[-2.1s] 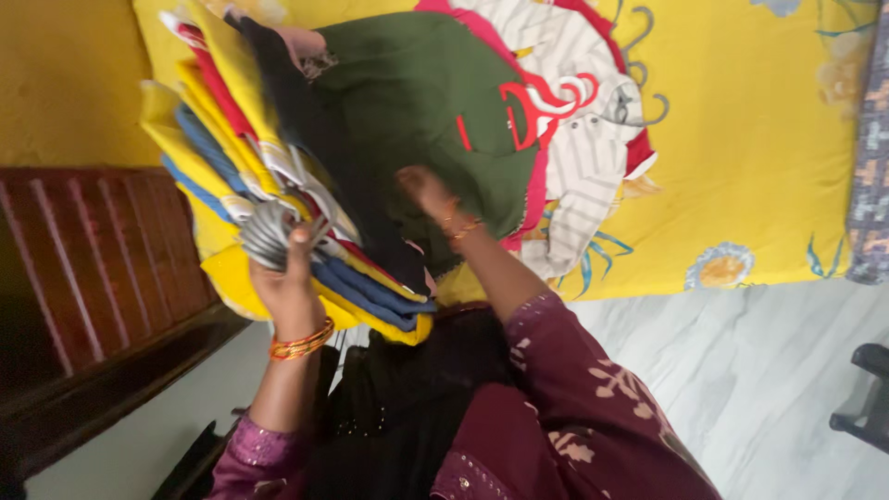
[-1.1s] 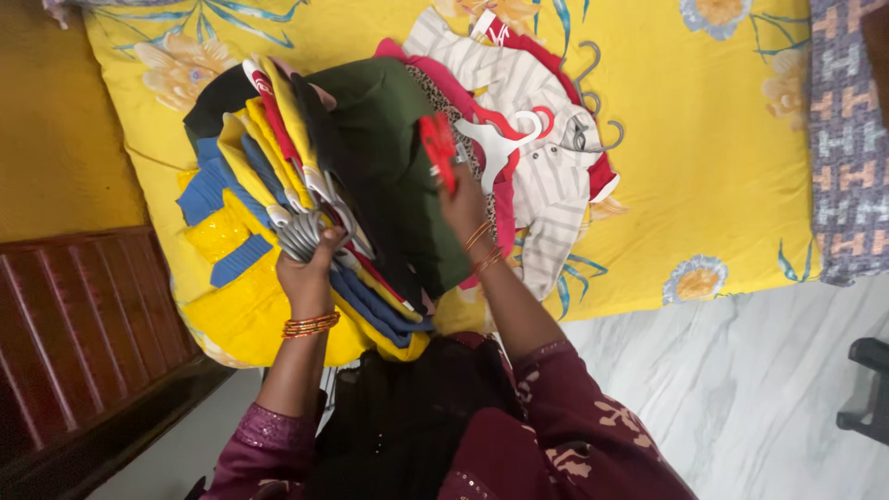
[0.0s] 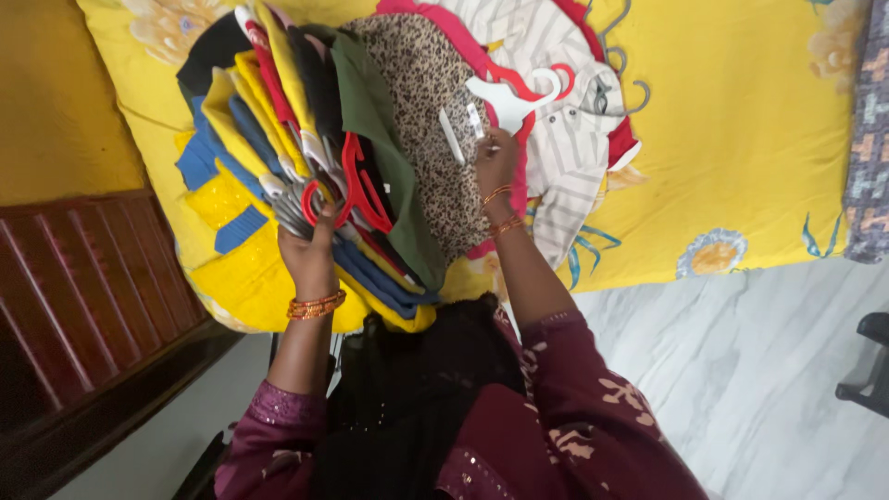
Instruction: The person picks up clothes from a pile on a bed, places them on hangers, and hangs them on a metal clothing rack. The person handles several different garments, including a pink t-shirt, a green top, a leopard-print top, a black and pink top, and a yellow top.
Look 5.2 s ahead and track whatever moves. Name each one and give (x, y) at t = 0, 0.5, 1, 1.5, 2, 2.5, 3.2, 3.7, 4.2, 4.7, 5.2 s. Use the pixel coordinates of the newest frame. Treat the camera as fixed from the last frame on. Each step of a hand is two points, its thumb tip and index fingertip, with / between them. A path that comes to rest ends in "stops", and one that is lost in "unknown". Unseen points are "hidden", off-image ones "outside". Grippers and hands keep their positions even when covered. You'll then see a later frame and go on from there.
bunch of clothes on grey hangers: (271, 174) (272, 174) (254, 174) (254, 182) (161, 244) (6, 343) (215, 204) (222, 203) (203, 194) (221, 189) (264, 167)
green top on red hanger: (382, 160) (379, 157) (299, 96) (288, 113) (207, 252) (31, 350) (255, 194) (255, 164) (227, 170) (260, 158) (323, 95)
leopard-print top on white hanger: (431, 125) (438, 130) (347, 151) (322, 177) (206, 249) outside (297, 221) (307, 208) (289, 231) (317, 218) (379, 167)
pink t-shirt on red hanger: (514, 160) (514, 160) (514, 160) (514, 160) (514, 160) (514, 160) (409, 141) (402, 139) (393, 184) (483, 232) (594, 192)
left hand: (329, 207)/(321, 198) (328, 207)/(313, 195) (321, 217)/(309, 202) (281, 234)/(267, 219) (126, 326)/(99, 303) outside (233, 276)/(213, 265) (249, 259)/(226, 245) (226, 265)/(206, 249) (264, 237)/(242, 220) (325, 180)/(308, 162)
right hand: (484, 133)/(490, 125) (472, 135)/(489, 133) (376, 240)/(360, 195) (347, 268)/(332, 221) (292, 248)/(284, 246) (298, 324)/(298, 323) (516, 121)/(535, 110) (489, 120)/(484, 118) (531, 144)/(524, 136) (683, 197)/(674, 188) (834, 214)/(824, 194)

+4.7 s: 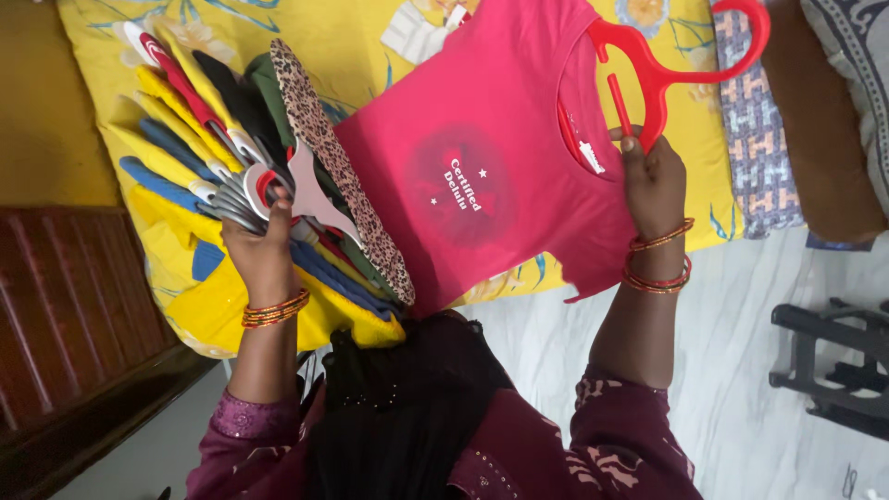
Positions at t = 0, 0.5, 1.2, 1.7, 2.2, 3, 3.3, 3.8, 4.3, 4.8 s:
bunch of clothes on grey hangers: (215, 187) (249, 175) (301, 171) (300, 164) (312, 165) (420, 463) stops
green top on red hanger: (285, 125) (332, 84) (452, 180) (460, 181) (464, 175) hidden hidden hidden hidden hidden
leopard-print top on white hanger: (338, 174) (378, 146) (411, 73) (421, 71) (425, 69) hidden hidden hidden hidden hidden
pink t-shirt on red hanger: (486, 167) (569, 142) (665, 119) (741, 95) (772, 141) outside outside outside outside outside
left hand: (283, 199)/(264, 183) (332, 159)/(316, 142) (448, 117)/(427, 122) (470, 145)/(433, 120) (451, 128)/(443, 133) (576, 231)/(566, 189) (528, 352)/(508, 320) outside/(489, 491) outside outside
right hand: (628, 138)/(619, 138) (727, 150)/(718, 141) (814, 148)/(803, 149) (882, 132)/(865, 136) outside (880, 429)/(882, 388) outside/(863, 474) outside outside outside

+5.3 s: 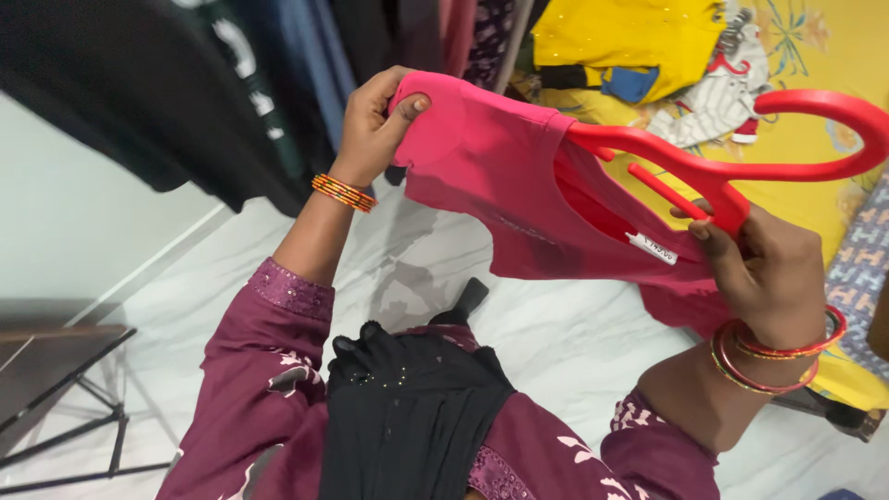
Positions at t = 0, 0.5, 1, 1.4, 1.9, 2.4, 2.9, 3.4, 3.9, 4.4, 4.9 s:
pink t-shirt on red hanger: (535, 194) (396, 229) (236, 151) (112, 112) outside outside outside outside (35, 16) (231, 99) hidden
left hand: (429, 98)/(426, 91) (249, 140)/(257, 132) (55, 80)/(78, 86) outside outside outside outside outside (252, 218)/(252, 208) (492, 149)/(511, 117) (605, 140)/(625, 115)
right hand: (696, 225)/(698, 205) (548, 215)/(567, 207) (354, 112)/(360, 70) (203, 81)/(206, 42) outside outside outside (108, 56)/outside (274, 134)/(285, 108) (496, 193)/(512, 179) (600, 171)/(612, 172)

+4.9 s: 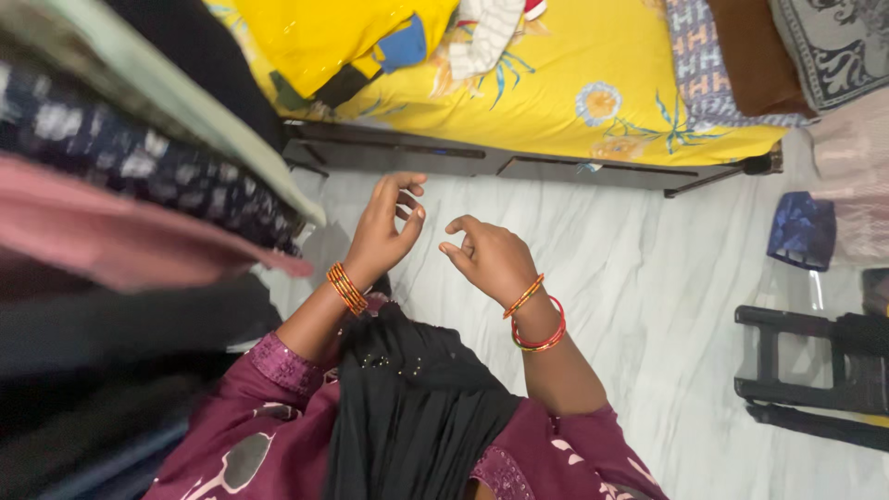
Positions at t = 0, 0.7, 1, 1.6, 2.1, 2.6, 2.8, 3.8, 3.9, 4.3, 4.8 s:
bunch of clothes on grey hangers: (340, 35) (340, 35) (340, 35) (340, 35) outside outside outside outside outside outside outside
left hand: (420, 212)/(419, 178) (425, 57)/(427, 29) (419, 16)/outside outside outside outside outside outside outside outside outside
right hand: (441, 249)/(452, 234) (435, 71)/(446, 66) (444, 37)/(453, 34) (472, 7)/(472, 13) outside outside outside outside outside outside outside

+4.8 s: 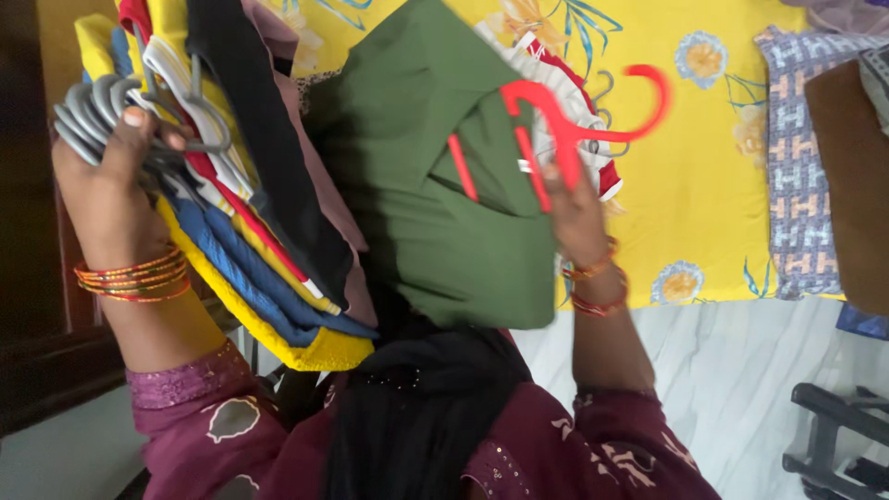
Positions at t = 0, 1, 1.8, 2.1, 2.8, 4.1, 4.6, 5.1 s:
bunch of clothes on grey hangers: (236, 167) (382, 154) (380, 154) (376, 166) stops
green top on red hanger: (444, 181) (791, 278) (758, 229) (770, 245) outside outside outside outside
left hand: (137, 123)/(144, 124) (497, 105)/(469, 118) (523, 150)/(504, 144) (549, 29)/(538, 27) (718, 362)/(709, 322) outside outside outside
right hand: (552, 172)/(549, 156) outside outside outside outside outside outside outside

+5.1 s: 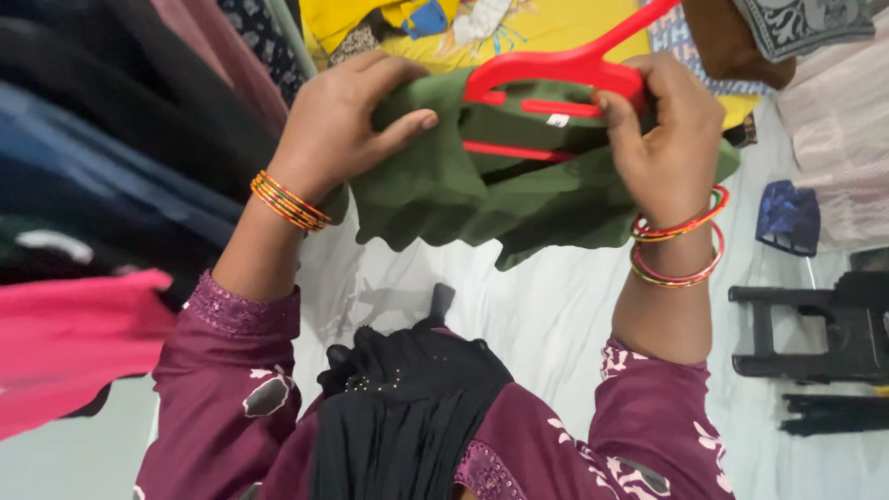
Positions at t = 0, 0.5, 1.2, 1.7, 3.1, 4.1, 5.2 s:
green top on red hanger: (500, 174) (464, 312) outside outside outside outside outside
left hand: (429, 117)/(416, 80) (321, 217)/(298, 193) outside/(231, 482) outside outside outside outside
right hand: (600, 95)/(624, 89) (614, 215)/(636, 215) outside/(628, 499) outside outside outside outside

